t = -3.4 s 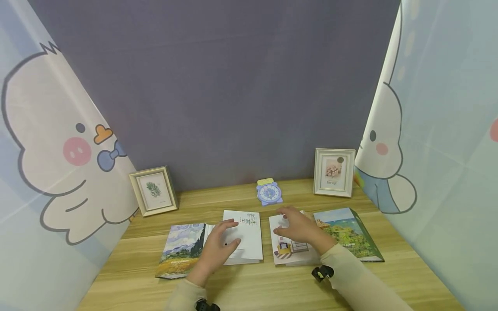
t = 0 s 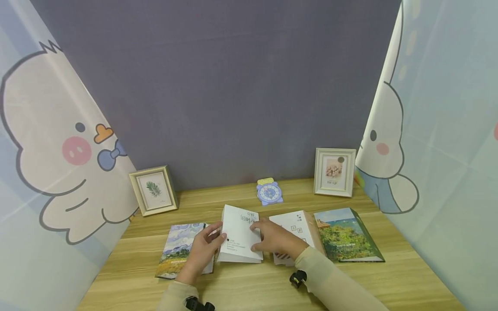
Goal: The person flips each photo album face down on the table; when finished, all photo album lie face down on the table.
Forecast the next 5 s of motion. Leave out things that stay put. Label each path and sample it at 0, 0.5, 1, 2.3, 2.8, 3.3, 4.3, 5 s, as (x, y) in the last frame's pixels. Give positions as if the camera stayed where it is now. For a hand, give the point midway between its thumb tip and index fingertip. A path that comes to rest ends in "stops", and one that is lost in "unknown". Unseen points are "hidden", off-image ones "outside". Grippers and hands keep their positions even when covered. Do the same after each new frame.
left hand: (221, 233) (219, 231) (219, 230) (216, 227) (218, 227) (220, 229) (229, 235) (235, 241)
right hand: (249, 245) (247, 243) (245, 242) (241, 234) (240, 231) (240, 230) (246, 226) (251, 227)

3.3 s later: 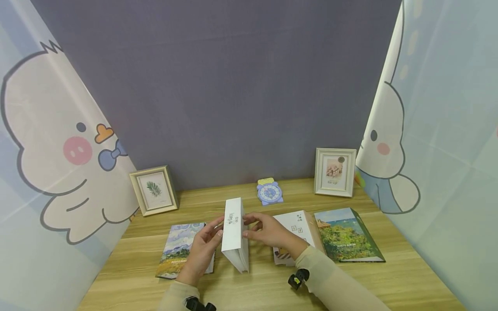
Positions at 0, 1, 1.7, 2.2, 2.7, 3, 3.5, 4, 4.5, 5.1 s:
white photo album with black lettering: (236, 235) (241, 234) (247, 235) (247, 235) (248, 235) (248, 236) (248, 237) (246, 238) (244, 239) (242, 239)
left hand: (220, 229) (229, 234) (235, 241) (236, 244) (238, 245) (239, 247) (239, 248) stops
right hand: (240, 230) (247, 226) (252, 227) (256, 226) (258, 223) (259, 225) (260, 228) (260, 230) (258, 234) (258, 239)

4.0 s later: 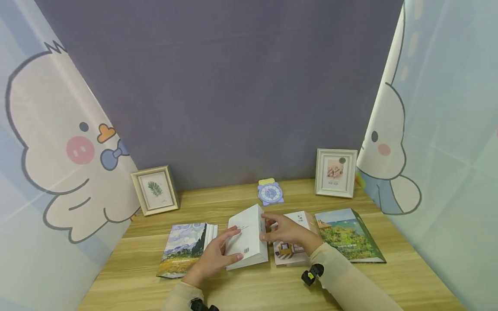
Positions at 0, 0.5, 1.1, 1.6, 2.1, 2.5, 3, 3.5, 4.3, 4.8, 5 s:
left hand: (240, 248) (238, 249) (237, 250) (237, 250) (241, 253) (240, 253) (224, 241) (194, 240) (163, 240) (164, 244) (166, 246)
right hand: (261, 230) (259, 234) (259, 239) (258, 239) (260, 239) (260, 238) (254, 229) (233, 236) (207, 253) (198, 262) (197, 265)

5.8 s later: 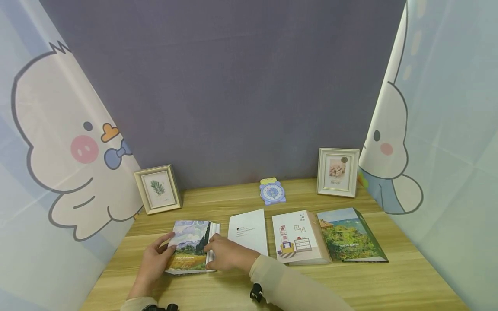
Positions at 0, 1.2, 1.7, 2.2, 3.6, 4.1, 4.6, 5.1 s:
left hand: (169, 244) (167, 238) (166, 235) (166, 234) (184, 238) (187, 239) (188, 241) (189, 244)
right hand: (200, 267) (200, 261) (198, 260) (194, 255) (194, 238) (197, 237) (197, 240) (197, 242)

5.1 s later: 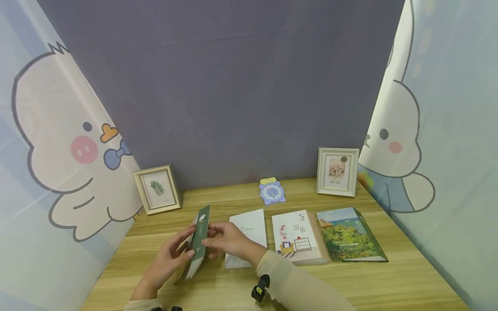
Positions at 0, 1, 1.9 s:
left hand: (189, 245) (188, 251) (191, 255)
right hand: (197, 242) (206, 248) (207, 257)

